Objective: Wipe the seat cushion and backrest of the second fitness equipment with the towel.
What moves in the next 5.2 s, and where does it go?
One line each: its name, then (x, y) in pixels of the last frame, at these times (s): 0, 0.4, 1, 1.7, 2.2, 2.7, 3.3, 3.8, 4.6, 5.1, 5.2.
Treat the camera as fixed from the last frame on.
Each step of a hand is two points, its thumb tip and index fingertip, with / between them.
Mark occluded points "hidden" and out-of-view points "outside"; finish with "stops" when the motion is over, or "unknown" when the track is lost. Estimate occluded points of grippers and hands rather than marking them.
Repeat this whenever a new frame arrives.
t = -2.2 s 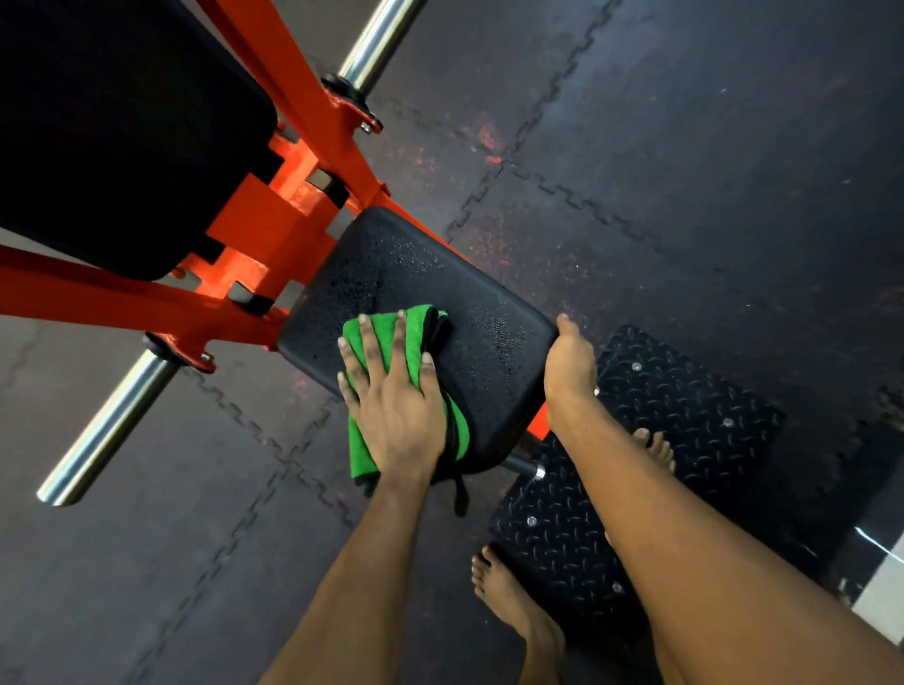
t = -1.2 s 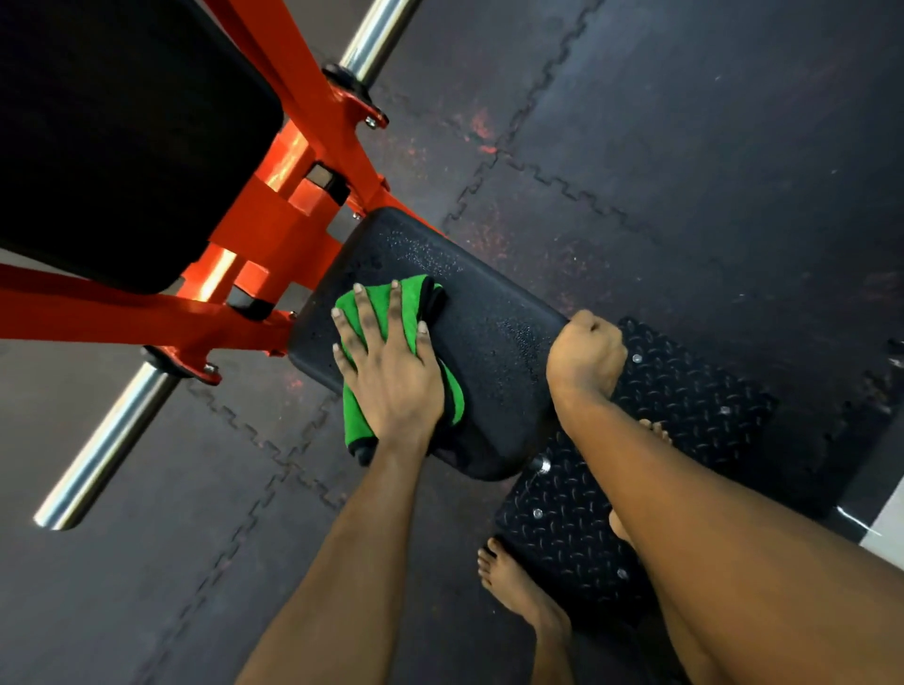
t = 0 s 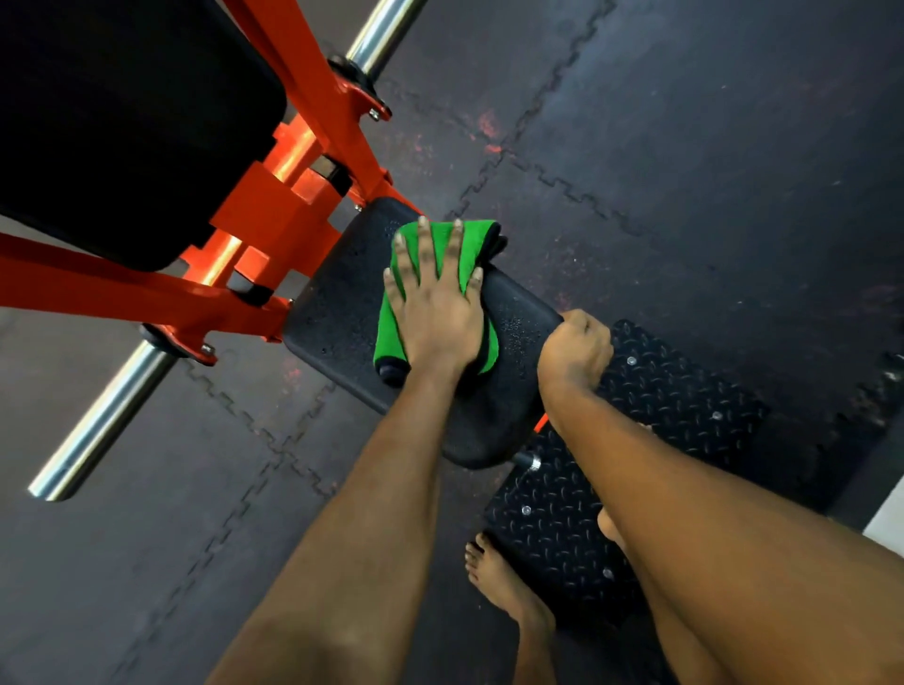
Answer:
green towel with black trim: (438, 294) (447, 357) (449, 365) (464, 363) (497, 312) (494, 298) (467, 271) (449, 263) (444, 272) (414, 246) (417, 245)
left hand: (471, 274)/(446, 230) (488, 330)/(468, 282) (482, 334)/(454, 290) (335, 403)/(327, 394) unknown
right hand: (577, 320)/(550, 322) (576, 320)/(550, 318) (573, 321)/(549, 320) (405, 364)/(434, 304) (468, 293)/(486, 248) (461, 268)/(486, 220) (436, 233)/(456, 203) (414, 235)/(427, 196) (418, 277)/(398, 224) (375, 229)/(369, 184) (382, 237)/(370, 193)

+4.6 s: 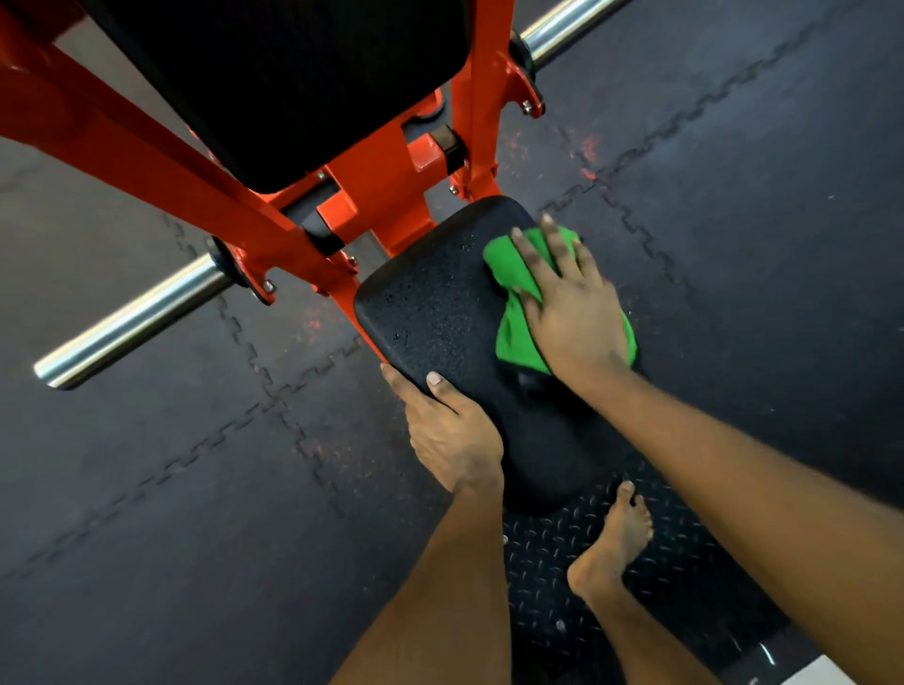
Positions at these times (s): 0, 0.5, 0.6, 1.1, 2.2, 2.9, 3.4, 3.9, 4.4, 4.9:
green towel with black trim: (554, 301) (526, 261) (531, 261) (552, 412) (499, 402) (461, 400) (471, 405) (403, 307) (450, 271) (490, 322)
left hand: (429, 377)/(384, 367) (428, 377)/(382, 365) (428, 376)/(382, 367) (410, 394)/(395, 373) (515, 393)/(503, 382) (470, 351)/(420, 322) (496, 384)/(435, 358) (437, 298)/(388, 270) (481, 254)/(459, 209) (545, 312)/(530, 255)
right hand: (523, 296)/(525, 236) (495, 230)/(505, 181) (500, 241)/(504, 191) (511, 420)/(507, 361) (611, 353)/(561, 358) (653, 345)/(626, 369) stops

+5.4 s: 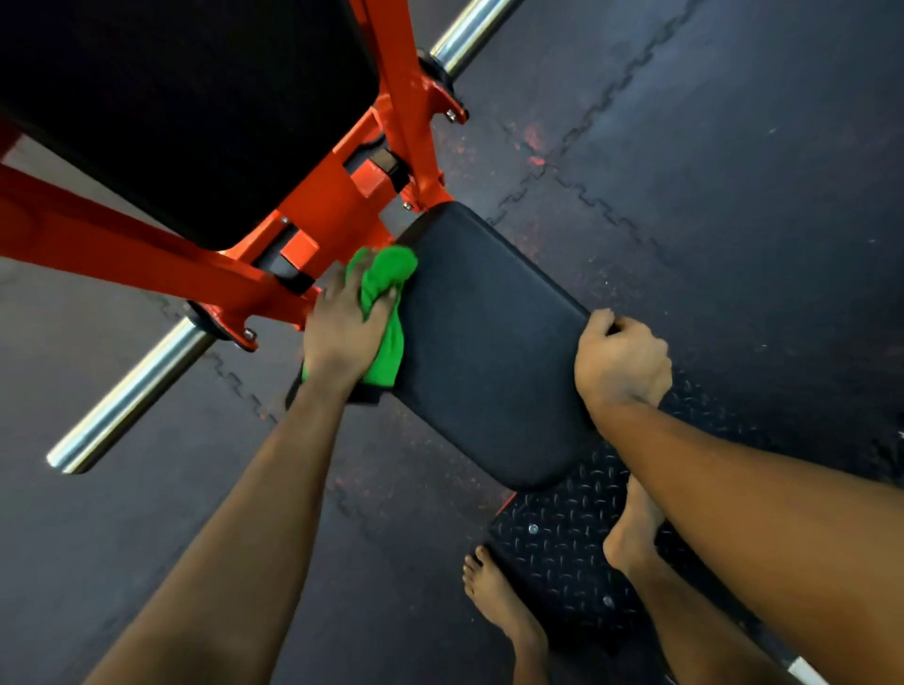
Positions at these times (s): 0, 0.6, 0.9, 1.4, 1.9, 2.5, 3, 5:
green towel with black trim: (367, 319) (428, 250) (402, 329) (408, 251) (405, 330) (418, 363) (473, 342) hidden
left hand: (389, 291)/(369, 258) (478, 231)/(459, 195) (445, 337)/(434, 282) (439, 215)/(417, 208) (446, 311)/(416, 269) (448, 358)/(415, 307) (517, 343)/(492, 286) unknown
right hand: (613, 307)/(593, 342) (612, 308)/(595, 346) (614, 307)/(595, 343) (614, 307)/(599, 339) (615, 307)/(600, 338) (615, 306)/(596, 340) (631, 300)/(601, 335) (634, 321)/(605, 340)

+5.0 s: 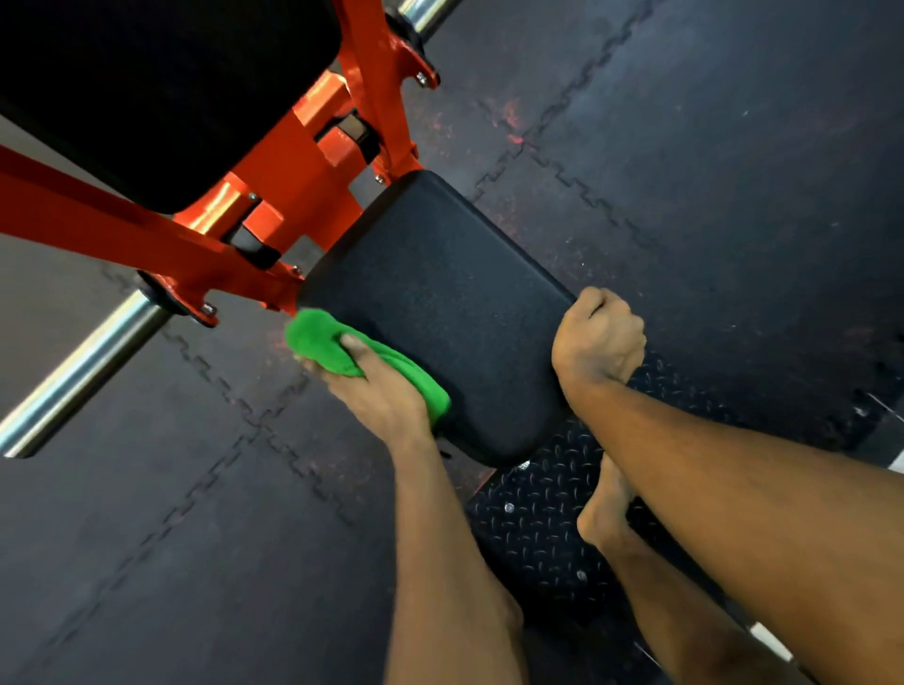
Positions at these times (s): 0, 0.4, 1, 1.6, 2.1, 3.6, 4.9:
green towel with black trim: hidden hidden (332, 260) (346, 245) (393, 203) (493, 248) (498, 266)
right hand: (605, 293)/(577, 313) (600, 291)/(576, 317) (600, 293)/(580, 316) (597, 290)/(578, 315) (598, 291)/(579, 315) (609, 291)/(586, 315) (477, 207)/(491, 220)

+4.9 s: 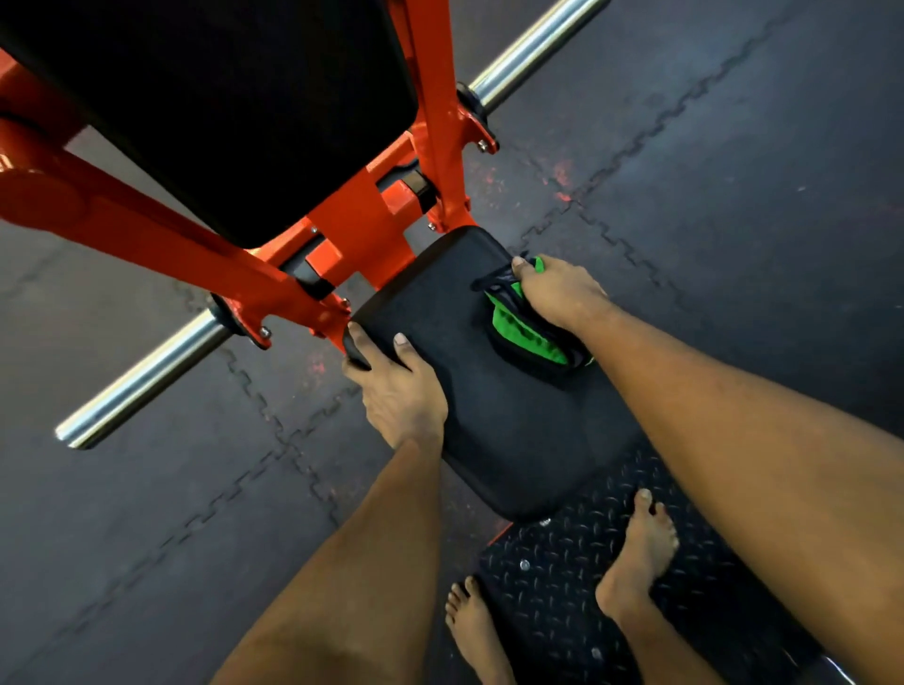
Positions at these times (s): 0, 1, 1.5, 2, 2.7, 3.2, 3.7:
green towel with black trim: (537, 318) (510, 293) (589, 387) (551, 482) outside hidden hidden
left hand: (399, 337)/(355, 326) (398, 340)/(358, 326) (398, 337)/(356, 326) (396, 350)/(359, 331) (163, 386)/(301, 400) unknown
right hand: (522, 262)/(534, 274) (487, 248)/(505, 257) (589, 336)/(599, 345) (580, 455)/(625, 462) (492, 648)/(527, 611) unknown

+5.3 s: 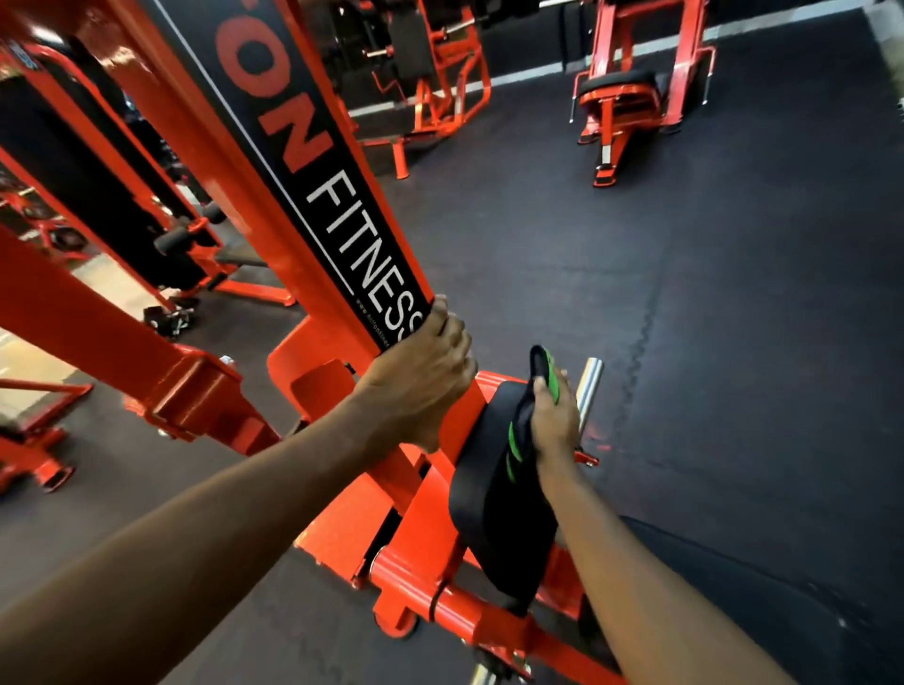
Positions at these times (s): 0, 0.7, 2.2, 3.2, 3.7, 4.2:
green towel with black trim: (531, 417) (545, 419) (534, 483) (583, 595) (470, 683) (517, 681)
left hand: (429, 424)/(440, 343) (438, 445)/(454, 343) (441, 443)/(458, 345) (528, 494)/(502, 495) (520, 533)/(510, 516) (465, 647)/(429, 623)
right hand: (538, 385)/(546, 367) (538, 408)/(553, 388) (534, 441)/(551, 425) (647, 548)/(590, 515) (527, 589)/(537, 516) (582, 621)/(600, 581)

